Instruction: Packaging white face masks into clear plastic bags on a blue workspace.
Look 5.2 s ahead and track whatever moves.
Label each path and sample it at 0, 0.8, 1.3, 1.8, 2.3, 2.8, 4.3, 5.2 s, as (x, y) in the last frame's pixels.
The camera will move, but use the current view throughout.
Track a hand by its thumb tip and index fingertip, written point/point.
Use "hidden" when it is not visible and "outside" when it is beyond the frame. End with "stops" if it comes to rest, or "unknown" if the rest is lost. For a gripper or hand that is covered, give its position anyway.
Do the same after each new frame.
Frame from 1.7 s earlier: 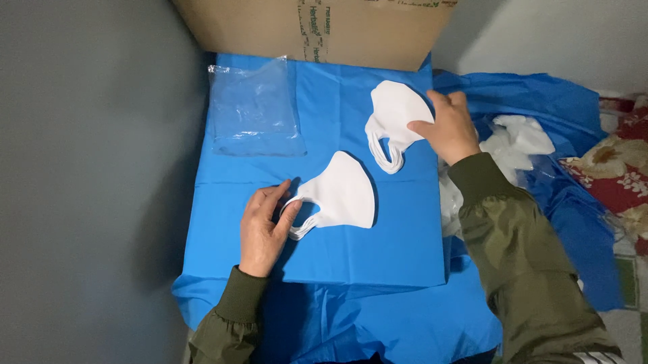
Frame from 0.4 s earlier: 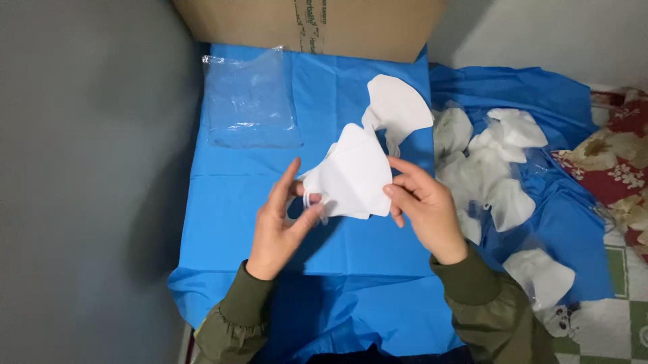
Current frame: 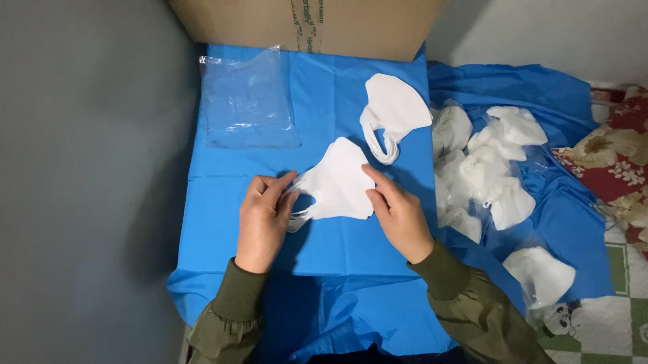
white face mask: (395, 106) (395, 106) (395, 106) (391, 102) (363, 137) (339, 181) stops
left hand: (290, 194)/(292, 173) (293, 199)/(281, 177) (289, 195)/(280, 175) (289, 195)/(280, 175) (286, 199)/(268, 166) (289, 193)/(289, 171) (296, 198)/(287, 175) (295, 199)/(283, 175)
right hand: (371, 193)/(365, 170) (392, 171)/(390, 155) (403, 117)/(427, 84) (407, 120)/(417, 89) (402, 151)/(398, 136) (375, 193)/(373, 167) (402, 122)/(425, 82) (423, 122)/(422, 113)

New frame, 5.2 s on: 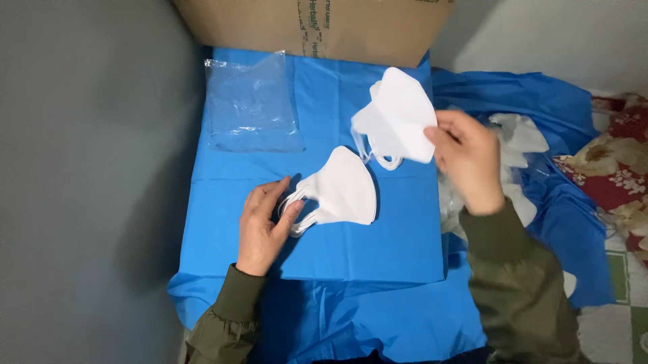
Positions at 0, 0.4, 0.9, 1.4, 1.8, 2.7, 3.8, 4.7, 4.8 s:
white face mask: (398, 118) (354, 183) (340, 187) (339, 187) (343, 187) (343, 187) (343, 187) hidden hidden
white face mask: hidden (399, 111) (399, 111) (399, 111) (399, 111) (399, 111) (402, 106) (342, 186) (341, 187)
left hand: (299, 202)/(287, 179) (316, 207)/(300, 166) (293, 204)/(295, 183) (290, 205)/(297, 187) (300, 204)/(291, 176) (298, 200)/(292, 178) (298, 202)/(290, 177) (293, 195)/(295, 179) (296, 202)/(296, 184)
right hand: (429, 128)/(427, 119) (384, 199)/(385, 165) (372, 200)/(366, 176) (369, 199)/(358, 185) (404, 166)/(401, 149) (409, 121)/(426, 91) (423, 108)/(429, 104) (372, 193)/(368, 169) (369, 194)/(362, 173)

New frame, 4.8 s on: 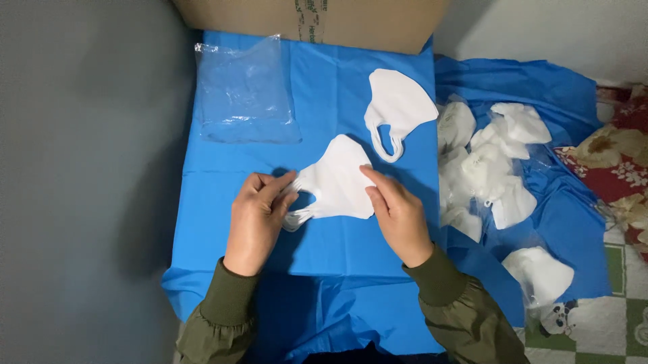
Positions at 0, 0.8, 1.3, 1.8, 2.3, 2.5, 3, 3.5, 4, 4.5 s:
white face mask: (400, 102) (400, 102) (400, 102) (400, 102) (396, 97) (395, 98) (371, 157) (342, 178) (339, 176) (350, 191)
left hand: (293, 195)/(292, 177) (290, 198)/(278, 169) (292, 196)/(283, 173) (292, 195)/(283, 172) (293, 195)/(284, 172) (292, 196)/(283, 172) (328, 214)/(290, 152) (290, 187)/(291, 169) (287, 201)/(294, 176) (294, 197)/(284, 172)
right hand: (369, 187)/(361, 165) (407, 152)/(408, 134) (408, 114)/(427, 77) (409, 114)/(424, 79) (408, 114)/(422, 82) (416, 101)/(420, 91) (415, 166)/(410, 146) (371, 184)/(364, 160) (370, 190)/(355, 175) (413, 123)/(419, 98)

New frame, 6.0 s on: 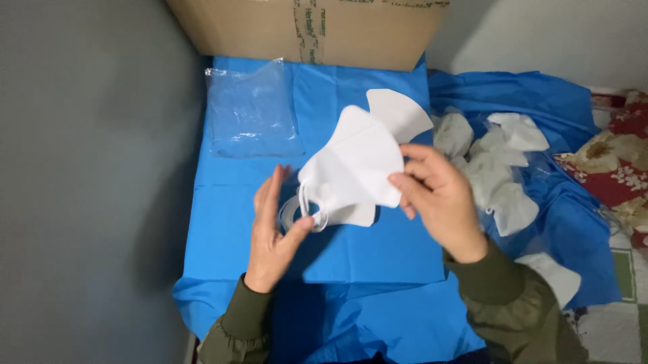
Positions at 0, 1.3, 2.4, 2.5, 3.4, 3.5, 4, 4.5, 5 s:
white face mask: (355, 162) (342, 192) (342, 193) (342, 193) (342, 193) (342, 193) hidden hidden hidden
white face mask: (401, 113) (401, 113) (401, 113) (401, 113) (405, 114) (394, 127) (344, 187) stops
left hand: (314, 216)/(277, 167) (296, 213)/(298, 188) (298, 206)/(290, 186) (297, 206)/(289, 185) (297, 208)/(287, 185) (297, 211)/(283, 181) (294, 203)/(293, 182) (294, 215)/(300, 180) (294, 212)/(302, 187)
right hand: (398, 177)/(398, 152) (370, 200)/(360, 186) (406, 134)/(418, 96) (406, 134)/(416, 95) (431, 116)/(433, 110) (427, 137)/(427, 129) (377, 193)/(377, 166) (367, 197)/(355, 186) (369, 196)/(356, 188)

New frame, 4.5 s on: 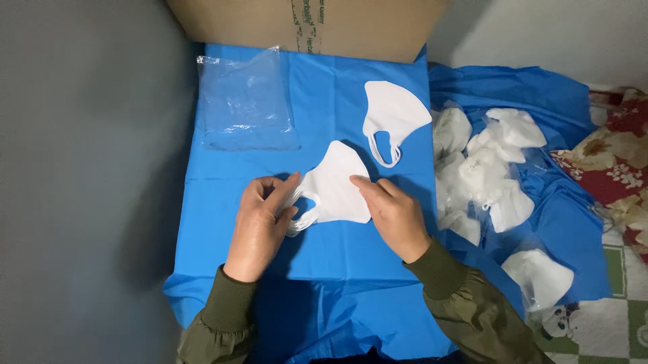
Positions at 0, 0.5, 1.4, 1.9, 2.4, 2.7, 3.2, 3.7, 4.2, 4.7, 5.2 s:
white face mask: (395, 111) (395, 111) (395, 111) (391, 106) (401, 98) (374, 156) (335, 198) (338, 179) stops
left hand: (290, 208)/(296, 173) (289, 205)/(298, 180) (296, 196)/(286, 173) (297, 198)/(288, 173) (296, 199)/(283, 171) (288, 203)/(269, 163) (299, 213)/(297, 185) (291, 200)/(287, 177) (288, 202)/(291, 183) (288, 196)/(277, 173) (290, 195)/(280, 174)
right hand: (364, 191)/(352, 179) (367, 190)/(353, 181) (404, 120)/(414, 91) (405, 118)/(412, 86) (429, 92)/(429, 87) (410, 164)/(412, 152) (373, 216)/(373, 189) (374, 189)/(356, 175) (372, 189)/(355, 177) (411, 131)/(410, 111) (404, 119)/(417, 87)

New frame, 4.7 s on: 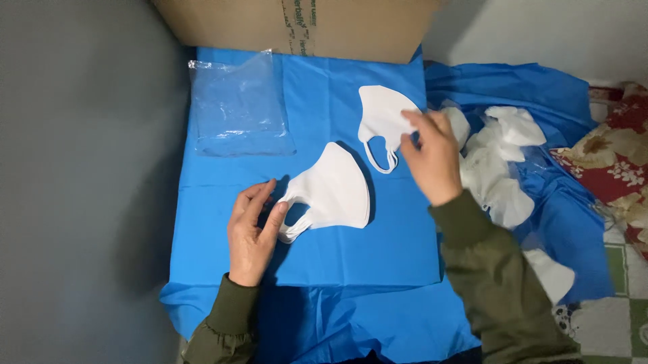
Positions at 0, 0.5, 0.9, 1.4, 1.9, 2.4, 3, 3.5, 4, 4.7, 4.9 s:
white face mask: (387, 114) (387, 114) (383, 114) (362, 147) (329, 180) (329, 188) (331, 190) (331, 190) hidden hidden hidden
white face mask: hidden hidden hidden hidden (384, 121) (384, 121) (384, 121) (386, 117) (346, 178) (330, 188) (333, 187)
left hand: (283, 203)/(271, 180) (285, 203)/(274, 180) (285, 204)/(272, 180) (285, 217)/(256, 165) (279, 198)/(281, 175) (281, 212)/(288, 184) (285, 204)/(273, 178) (286, 204)/(270, 177) (302, 204)/(287, 161) (307, 187)/(283, 161) (334, 174)/(306, 164)
right hand: (407, 135)/(406, 114) (401, 121)/(414, 88) (403, 119)/(409, 98) (413, 143)/(413, 124) (369, 184)/(362, 159) (368, 190)/(345, 180) (406, 120)/(413, 93) (415, 109)/(418, 104) (390, 187)/(387, 162) (367, 190)/(375, 163) (361, 201)/(375, 170)

